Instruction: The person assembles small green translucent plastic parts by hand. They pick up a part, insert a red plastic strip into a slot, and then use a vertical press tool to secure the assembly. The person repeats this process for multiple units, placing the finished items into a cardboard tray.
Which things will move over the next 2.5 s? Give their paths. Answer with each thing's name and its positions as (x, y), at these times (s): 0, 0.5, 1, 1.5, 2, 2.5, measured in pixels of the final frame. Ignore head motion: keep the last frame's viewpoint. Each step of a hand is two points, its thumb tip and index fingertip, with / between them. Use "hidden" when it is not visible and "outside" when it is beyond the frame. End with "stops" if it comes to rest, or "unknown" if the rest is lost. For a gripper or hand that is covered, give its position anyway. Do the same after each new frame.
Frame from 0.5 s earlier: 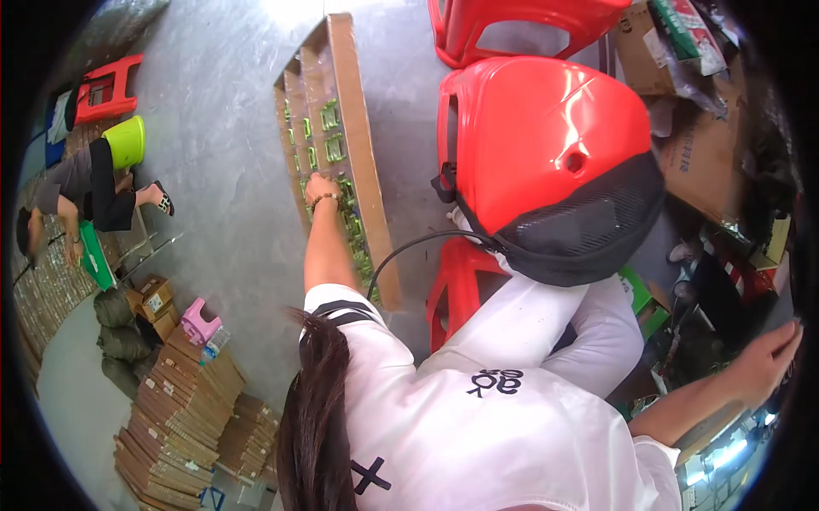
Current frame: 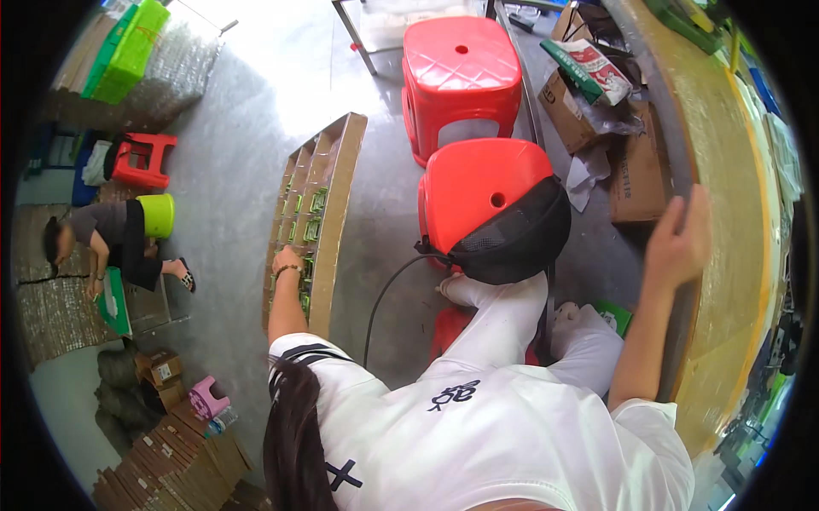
cardboard divider tray of green parts: (308, 230) (300, 205) (475, 247) (737, 326) (740, 294) (725, 210)
left hand: (298, 253)/(291, 252) (267, 236)/(257, 235) (307, 275)/(280, 269) (724, 287)/(729, 261) (733, 259)/(734, 240) (750, 234)/(745, 210)
right hand: (675, 199)/(694, 187) (304, 267)/(348, 238) (483, 444)/(491, 389) (706, 408)/(714, 373) (720, 391)/(721, 369) (642, 490)/(667, 491)

